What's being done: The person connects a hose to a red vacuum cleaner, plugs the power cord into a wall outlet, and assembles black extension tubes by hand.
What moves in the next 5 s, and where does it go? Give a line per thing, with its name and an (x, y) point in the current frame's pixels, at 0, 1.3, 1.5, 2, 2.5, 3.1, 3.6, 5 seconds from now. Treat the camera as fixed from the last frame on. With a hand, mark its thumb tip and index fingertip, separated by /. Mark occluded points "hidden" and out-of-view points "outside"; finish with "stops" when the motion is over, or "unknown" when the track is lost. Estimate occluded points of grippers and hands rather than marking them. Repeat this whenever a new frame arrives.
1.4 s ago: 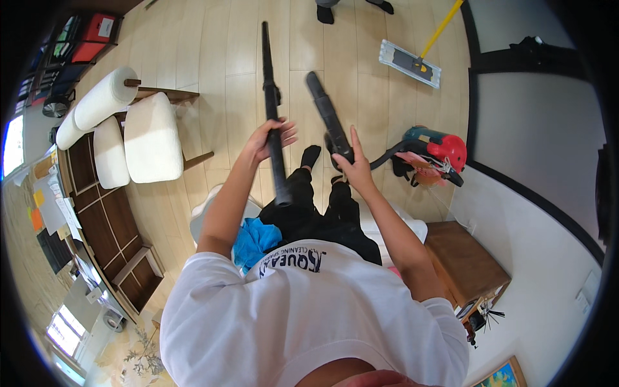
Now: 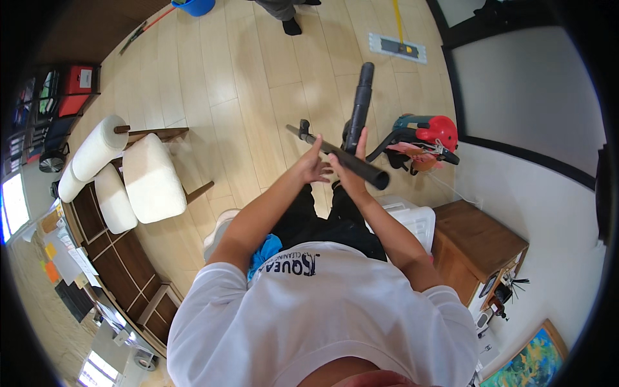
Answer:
black vacuum extension tube: (334, 152) (241, 110) (243, 102) (239, 96) (257, 90) (300, 107) (317, 107) (389, 108)
black vacuum hose with handle: (352, 135) (354, 200) (343, 196) (332, 192) (331, 174) (324, 222) (350, 216) (359, 162)
red and teal vacuum cleaner: (428, 135) (428, 135) (428, 135) (428, 135) (428, 135) (428, 135) (434, 136) (417, 170)
left hand: (319, 135)/(328, 156) (241, 99)/(243, 103) (250, 100)/(253, 105) (254, 98)/(257, 102) (271, 95)/(278, 99) (295, 145)/(293, 152) (288, 168)/(285, 170) (348, 103)/(341, 93)
right hand: (332, 156)/(366, 131) (355, 213)/(353, 185) (340, 208)/(338, 179) (329, 198)/(330, 171) (325, 181)/(332, 155) (324, 189)/(321, 166) (436, 156)/(442, 149) (447, 181)/(443, 183)

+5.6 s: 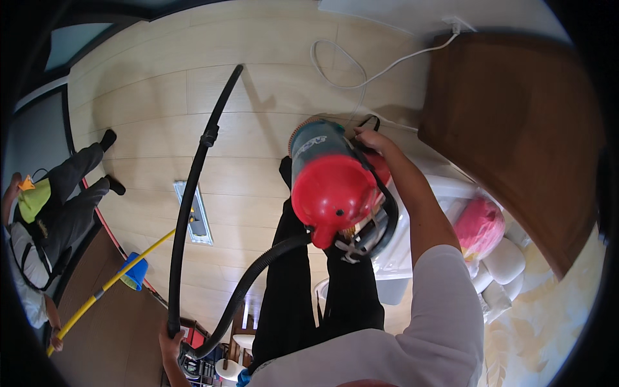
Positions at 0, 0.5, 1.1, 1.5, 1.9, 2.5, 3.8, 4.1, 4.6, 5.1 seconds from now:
black vacuum extension tube: (191, 186) (176, 176) (197, 247) (223, 303) (240, 319) (261, 321) (258, 303) (262, 315) (251, 330) (236, 326)
black vacuum hose with handle: (242, 287) (242, 282) (265, 311) (280, 342) (277, 355) (306, 379) (314, 375) outside outside outside
left hand: (184, 333)/(176, 325) (181, 321)/(173, 314) (228, 350)/(214, 339) (253, 361)/(240, 350) (257, 349)/(247, 334) (294, 338)/(297, 326) (298, 324)/(302, 307) (306, 337)/(311, 321) (295, 349)/(301, 335) (279, 344)/(287, 329)
right hand: (352, 136)/(350, 129) (345, 134)/(343, 131) (383, 139)/(384, 117) (377, 262)/(383, 244) (281, 362)/(281, 339) (302, 382)/(308, 374) (315, 376)/(317, 373) outside outside outside

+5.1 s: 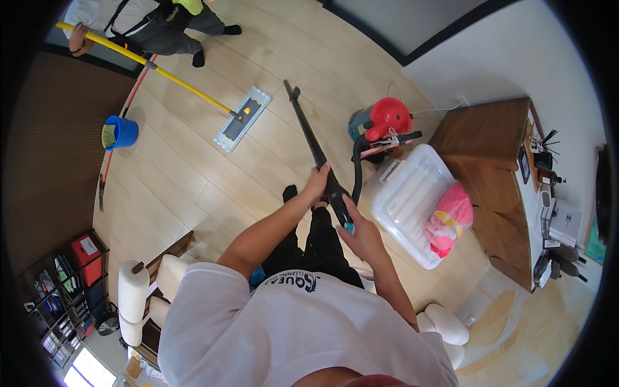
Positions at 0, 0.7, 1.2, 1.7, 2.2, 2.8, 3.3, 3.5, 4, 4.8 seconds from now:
black vacuum extension tube: (307, 129) (343, 147) (342, 147) (369, 117) (365, 120) (322, 174) (307, 172) (327, 167) (341, 148) (344, 123)
black vacuum hose with handle: (340, 208) (365, 242) (359, 239) (367, 186) (375, 195) (386, 256) (371, 247) (390, 249) (371, 235) (354, 199)
left hand: (329, 166)/(328, 174) (363, 198)/(357, 202) (359, 187)/(352, 193) (372, 147)/(367, 152) (374, 152)/(370, 161) (364, 208)/(369, 218) (354, 204)/(360, 214) (373, 202)/(372, 212) (358, 188)/(361, 193) (350, 158)/(353, 170)
right hand: (343, 234)/(350, 200) (363, 268)/(378, 239) (356, 254)/(372, 226) (359, 196)/(378, 175) (369, 210)/(386, 184) (392, 277)/(394, 242) (383, 273)/(383, 238) (398, 273)/(401, 237) (371, 259)/(376, 223) (348, 225)/(359, 190)

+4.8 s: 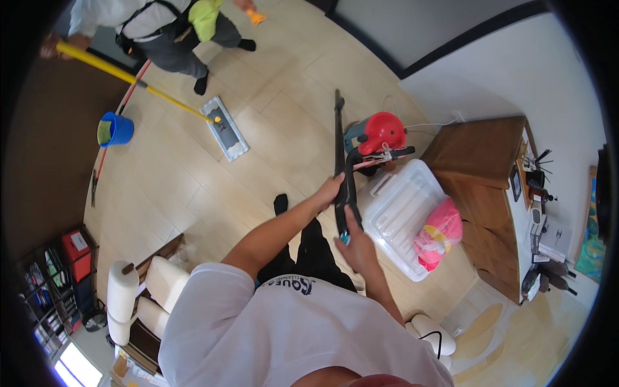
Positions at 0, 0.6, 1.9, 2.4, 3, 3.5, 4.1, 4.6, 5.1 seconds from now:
black vacuum extension tube: (339, 138) (364, 115) (403, 78) (407, 76) (410, 72) (366, 27) (349, 15) (338, 21) (352, 36)
black vacuum hose with handle: (344, 215) (382, 181) (392, 104) (395, 98) (402, 91) (366, 55) (353, 41) (346, 47) (359, 62)
left hand: (343, 173)/(346, 185) (371, 146)/(372, 156) (392, 94)/(390, 103) (397, 90)/(395, 99) (402, 85)/(399, 94) (359, 44)/(359, 52) (347, 29)/(348, 37) (337, 35)/(339, 44) (353, 52)/(353, 62)
right hand: (337, 240)/(350, 207) (377, 200)/(392, 168) (378, 113)/(397, 102) (384, 103)/(403, 96) (390, 97)/(410, 91) (358, 63)/(373, 49) (347, 46)/(358, 35) (343, 53)/(351, 41) (353, 68)/(364, 55)

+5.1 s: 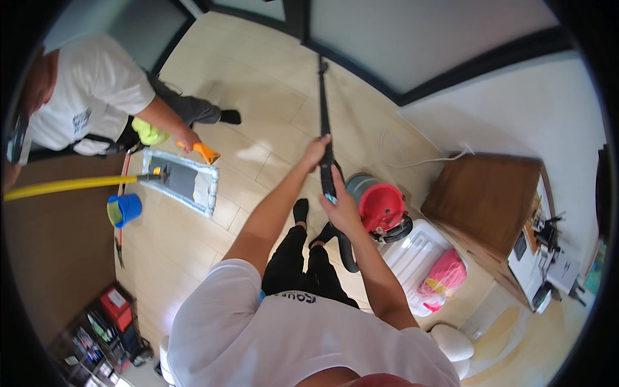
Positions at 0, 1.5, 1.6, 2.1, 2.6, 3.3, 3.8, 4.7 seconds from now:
black vacuum extension tube: (324, 106) (229, 255) (235, 264) (284, 268) (268, 288) (221, 292) (226, 276) (233, 273)
black vacuum hose with handle: (329, 184) (276, 310) (287, 323) (323, 347) (327, 358) (265, 338) (272, 333) (278, 337)
left hand: (328, 134)/(331, 144) (256, 265)/(267, 266) (271, 278)/(281, 279) (317, 297)/(322, 293) (314, 310)/(319, 308) (248, 299)/(257, 299) (253, 290)/(260, 286) (261, 289)/(268, 284)
right hand: (322, 198)/(336, 167) (286, 321)/(272, 300) (297, 335)/(287, 314) (326, 359)/(327, 340) (337, 371)/(326, 351) (279, 347)/(260, 331) (282, 342)/(267, 325) (290, 346)/(275, 329)

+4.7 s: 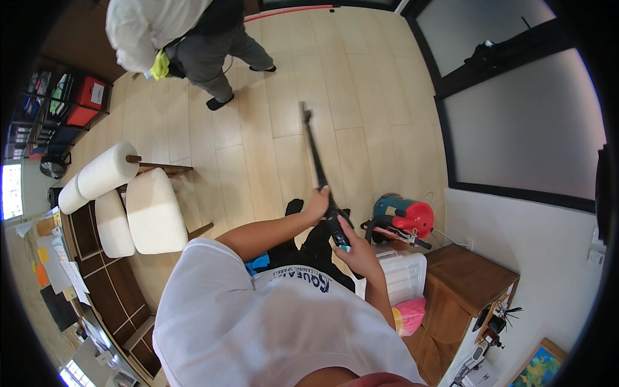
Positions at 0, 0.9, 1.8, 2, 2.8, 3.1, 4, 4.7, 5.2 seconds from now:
black vacuum extension tube: (314, 152) (359, 141) (374, 110) (350, 94) (363, 84) (338, 85) (235, 202) (259, 199) (364, 208)
black vacuum hose with handle: (338, 230) (364, 214) (387, 168) (383, 147) (386, 135) (366, 135) (297, 224) (330, 250) (398, 293)
left hand: (328, 185)/(325, 191) (360, 175)/(358, 182) (374, 137)/(373, 147) (369, 118)/(368, 128) (372, 108)/(372, 117) (347, 107)/(351, 116) (272, 202)/(280, 206) (304, 209)/(311, 214) (386, 237)/(391, 244)
right hand: (339, 250)/(344, 218) (361, 232)/(371, 205) (384, 182)/(391, 159) (383, 159)/(389, 138) (382, 145)/(390, 125) (367, 146)/(369, 124) (314, 237)/(299, 211) (341, 264)/(331, 236) (397, 305)/(402, 279)

